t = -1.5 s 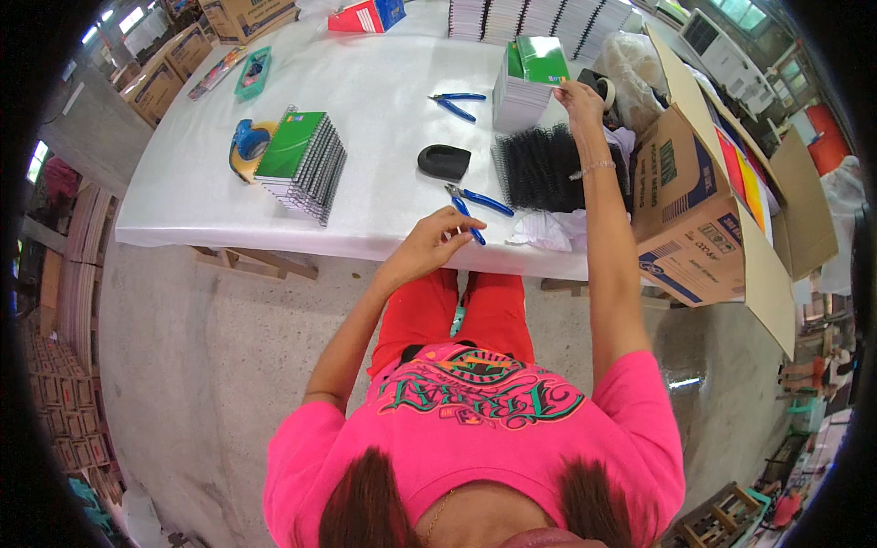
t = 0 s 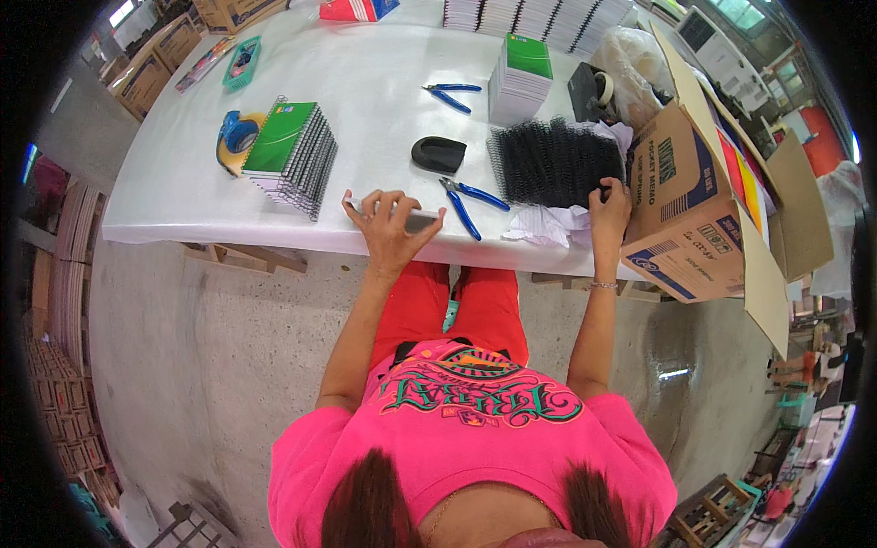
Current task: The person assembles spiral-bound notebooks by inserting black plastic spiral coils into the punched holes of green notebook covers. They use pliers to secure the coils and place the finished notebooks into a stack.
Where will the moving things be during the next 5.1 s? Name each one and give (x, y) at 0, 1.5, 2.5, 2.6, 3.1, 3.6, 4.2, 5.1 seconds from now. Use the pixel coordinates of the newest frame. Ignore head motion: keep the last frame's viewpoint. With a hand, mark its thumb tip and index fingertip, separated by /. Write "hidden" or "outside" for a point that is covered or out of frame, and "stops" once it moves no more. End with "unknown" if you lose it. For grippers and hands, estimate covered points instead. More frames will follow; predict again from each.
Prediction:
green notebook: (404, 215) (395, 202) stops
black spiral coil: hidden hidden (474, 199) (472, 199) (473, 198) (468, 193) (464, 202) (455, 201)
black rounded pad: (438, 153) (438, 153) (438, 153) (438, 153) (438, 153) (438, 153) (438, 153) (418, 144)
left hand: (438, 214)/(415, 210) (436, 205)/(411, 192) (441, 204)/(415, 190) (440, 205)/(414, 191) (438, 200)/(414, 187) (428, 195)/(414, 184) (408, 202)/(373, 178) (408, 202)/(367, 172)
right hand: (596, 191)/(603, 183) (597, 191)/(605, 190) (456, 194)/(458, 186) (452, 197)/(453, 187) (453, 200)/(453, 183) (447, 190)/(450, 186) (440, 192)/(441, 192) (429, 157)/(433, 152)

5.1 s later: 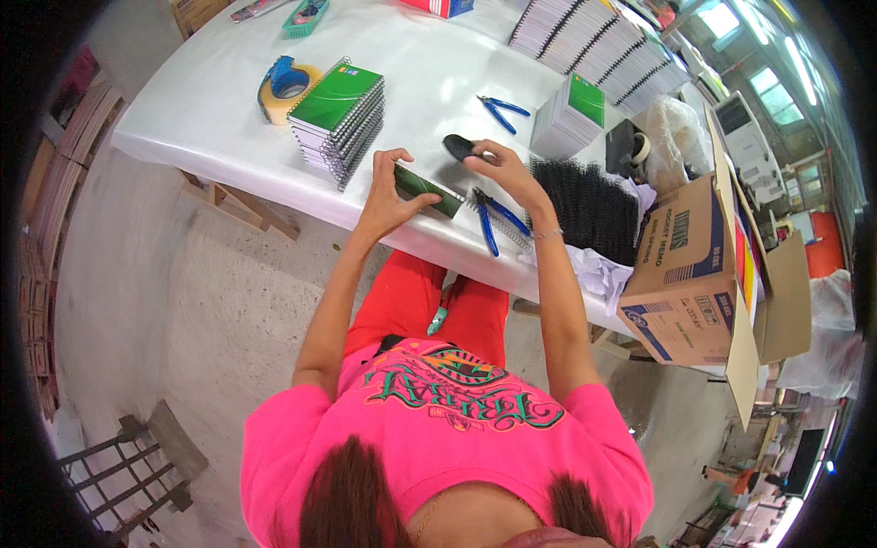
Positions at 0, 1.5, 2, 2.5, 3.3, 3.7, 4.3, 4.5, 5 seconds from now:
green notebook: (428, 190) (436, 201) (437, 201) (444, 201) (444, 201) (447, 206) (448, 205) (448, 204) (434, 189)
black spiral coil: (482, 212) (478, 232) (481, 226) (475, 217) (471, 214) (454, 206) (449, 198) (449, 196) (441, 174)
black rounded pad: (463, 148) (474, 196) (470, 190) (480, 194) (470, 186) (460, 185) (452, 176) (446, 172) (467, 155)
left hand: (438, 200)/(407, 159) (448, 215)/(416, 147) (444, 208)/(420, 155) (433, 190)/(429, 172) (428, 189)/(429, 176) (431, 189)/(437, 168) (432, 188)/(443, 157) (432, 186)/(441, 155) (408, 182)/(408, 166)
right hand: (469, 163)/(472, 160) (486, 203)/(489, 201) (471, 205)/(479, 196) (500, 195)/(497, 197) (472, 205)/(478, 200) (471, 200)/(474, 198) (463, 188)/(466, 181) (456, 187)/(459, 178) (477, 206)/(494, 184)

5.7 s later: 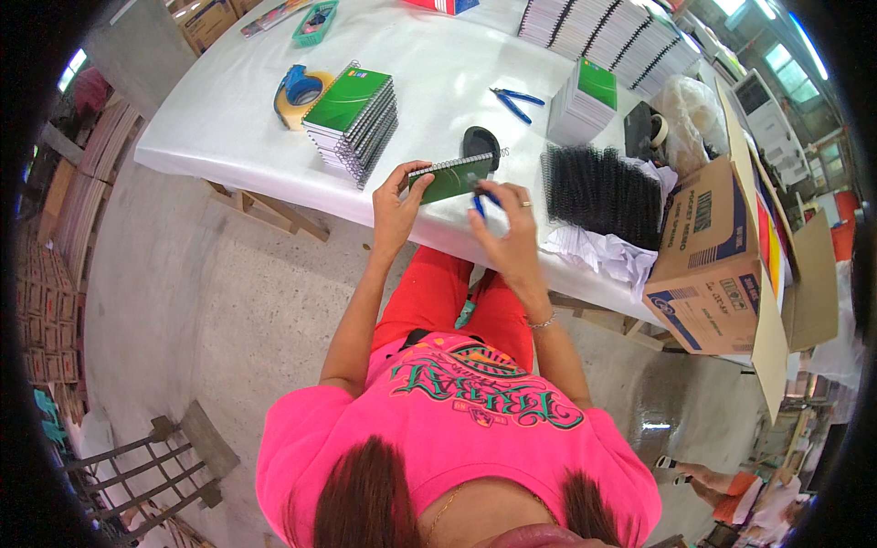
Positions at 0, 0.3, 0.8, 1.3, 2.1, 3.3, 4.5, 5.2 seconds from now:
green notebook: (449, 178) (456, 174) (456, 175) (444, 172) (340, 92) stops
green notebook: (596, 82) (596, 82) (596, 82) (596, 82) (596, 82) (596, 82) (452, 184) (431, 192)
black spiral coil: (454, 163) (455, 164) (452, 166) (445, 157) (326, 68) (333, 81) stops
blue-handled pliers: (484, 199) (435, 211) (434, 214) (463, 232) (510, 203) stops
left hand: (429, 177)/(426, 166) (422, 183)/(427, 166) (419, 189)/(426, 170) (419, 178)/(418, 159) (306, 91)/(295, 99) (292, 105)/(289, 110) (462, 175)/(469, 169) (436, 190)/(445, 179)
right hand: (475, 214)/(485, 184) (432, 222)/(438, 191) (430, 221)/(436, 195) (458, 203)/(453, 200) (494, 193)/(509, 178) (581, 140)/(604, 136) (589, 190)/(595, 184) (617, 208)/(642, 209)

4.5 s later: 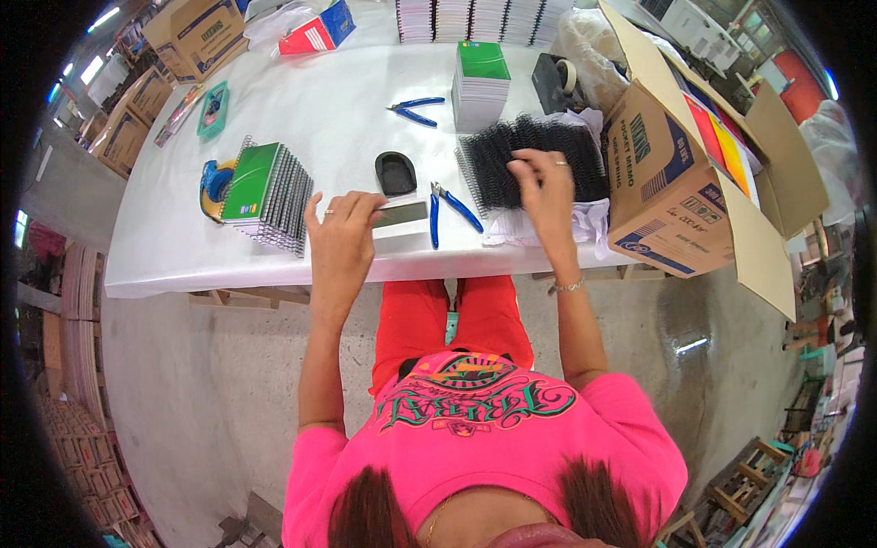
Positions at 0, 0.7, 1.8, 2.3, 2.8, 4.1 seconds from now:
green notebook: (384, 216) (371, 230) stops
black spiral coil: hidden hidden hidden (587, 173) (500, 182) (441, 218)
left hand: (377, 212)/(382, 203) (368, 230)/(371, 216) (413, 214)/(380, 213) (410, 217)/(385, 216) (410, 221)/(385, 217) (408, 224)/(398, 211)
right hand: (510, 169)/(515, 160) (553, 170)/(579, 160) (559, 177)/(567, 174) (579, 169)/(584, 164) (496, 187)/(496, 175) (426, 212)/(420, 206)

